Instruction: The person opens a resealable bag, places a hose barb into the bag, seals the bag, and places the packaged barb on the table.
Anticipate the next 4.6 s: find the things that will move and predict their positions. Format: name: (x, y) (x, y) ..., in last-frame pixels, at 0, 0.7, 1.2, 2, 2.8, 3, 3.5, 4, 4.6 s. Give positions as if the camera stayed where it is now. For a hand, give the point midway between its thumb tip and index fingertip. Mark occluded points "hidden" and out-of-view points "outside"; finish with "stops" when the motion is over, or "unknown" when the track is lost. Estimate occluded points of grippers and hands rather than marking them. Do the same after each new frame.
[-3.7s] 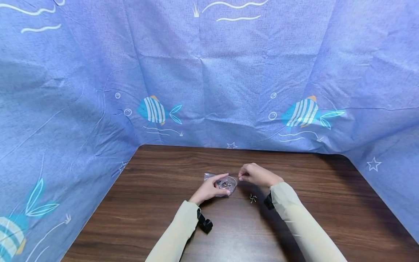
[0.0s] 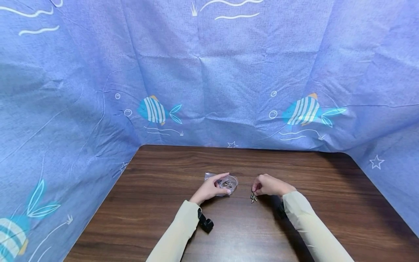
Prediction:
small metal hose barb: (253, 194) (253, 192) (248, 186) (236, 178) (233, 179) hidden hidden hidden hidden
right hand: (257, 195) (255, 193) (251, 187) (238, 180) (235, 180) (236, 181) (243, 187) (252, 193) (254, 197)

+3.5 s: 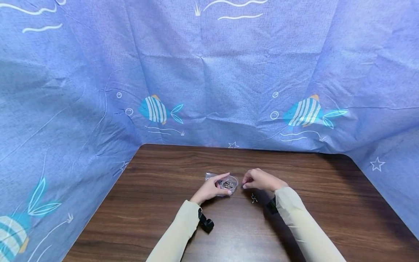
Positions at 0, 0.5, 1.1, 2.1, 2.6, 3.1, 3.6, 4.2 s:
small metal hose barb: hidden hidden (252, 195) (252, 193) (248, 189) (243, 184) (238, 181) (233, 180)
right hand: (244, 188) (253, 194) (255, 197) (254, 193) (250, 189) (245, 184) (240, 183) (236, 182)

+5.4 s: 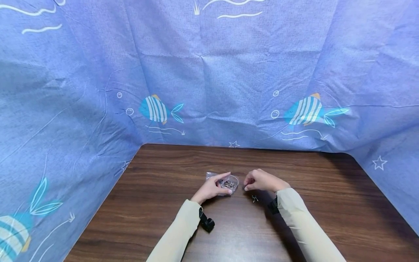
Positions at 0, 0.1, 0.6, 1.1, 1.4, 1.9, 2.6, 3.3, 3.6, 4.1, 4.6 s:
small metal hose barb: hidden hidden (254, 196) (254, 196) (254, 196) (253, 195) (255, 193) (253, 193) (250, 189) (242, 182) (236, 179)
right hand: (246, 189) (248, 191) (255, 196) (256, 197) (256, 197) (255, 197) (257, 196) (255, 194) (252, 190) (244, 182) (237, 180)

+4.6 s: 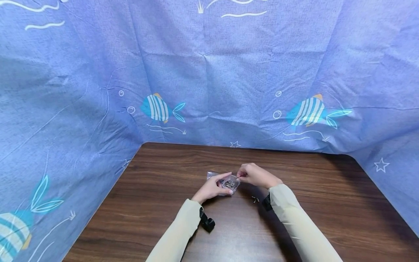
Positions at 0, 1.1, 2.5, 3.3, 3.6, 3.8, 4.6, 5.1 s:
small metal hose barb: hidden hidden (253, 198) (251, 195) (250, 195) (250, 194) (244, 183) (239, 179)
right hand: (239, 180) (243, 184) (255, 199) (253, 196) (254, 195) (253, 195) (246, 185) (241, 181)

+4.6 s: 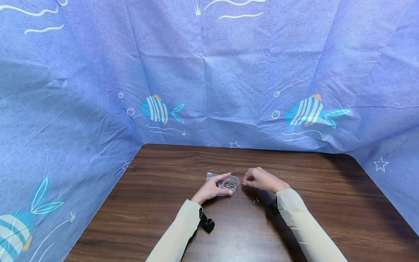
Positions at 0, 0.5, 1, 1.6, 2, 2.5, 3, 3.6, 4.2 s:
small metal hose barb: (243, 183) (238, 180) (235, 180) (233, 180) hidden hidden hidden hidden hidden
right hand: (245, 185) (240, 181) (237, 180) (235, 181) (238, 183) (247, 191) (256, 198) (258, 202) (259, 199)

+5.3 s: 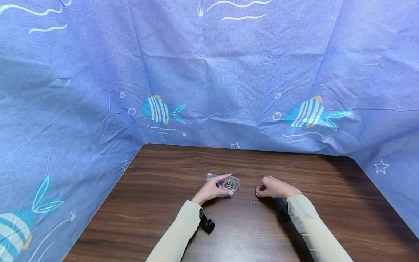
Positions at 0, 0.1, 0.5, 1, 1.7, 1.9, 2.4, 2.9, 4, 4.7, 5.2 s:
small metal hose barb: (257, 195) (255, 194) (251, 187) (246, 183) (240, 180) (238, 179) (235, 180) hidden hidden hidden hidden
right hand: (260, 196) (259, 195) (254, 188) (249, 184) (241, 181) (239, 181) (237, 181) (238, 183) (254, 200) (256, 205) (255, 204)

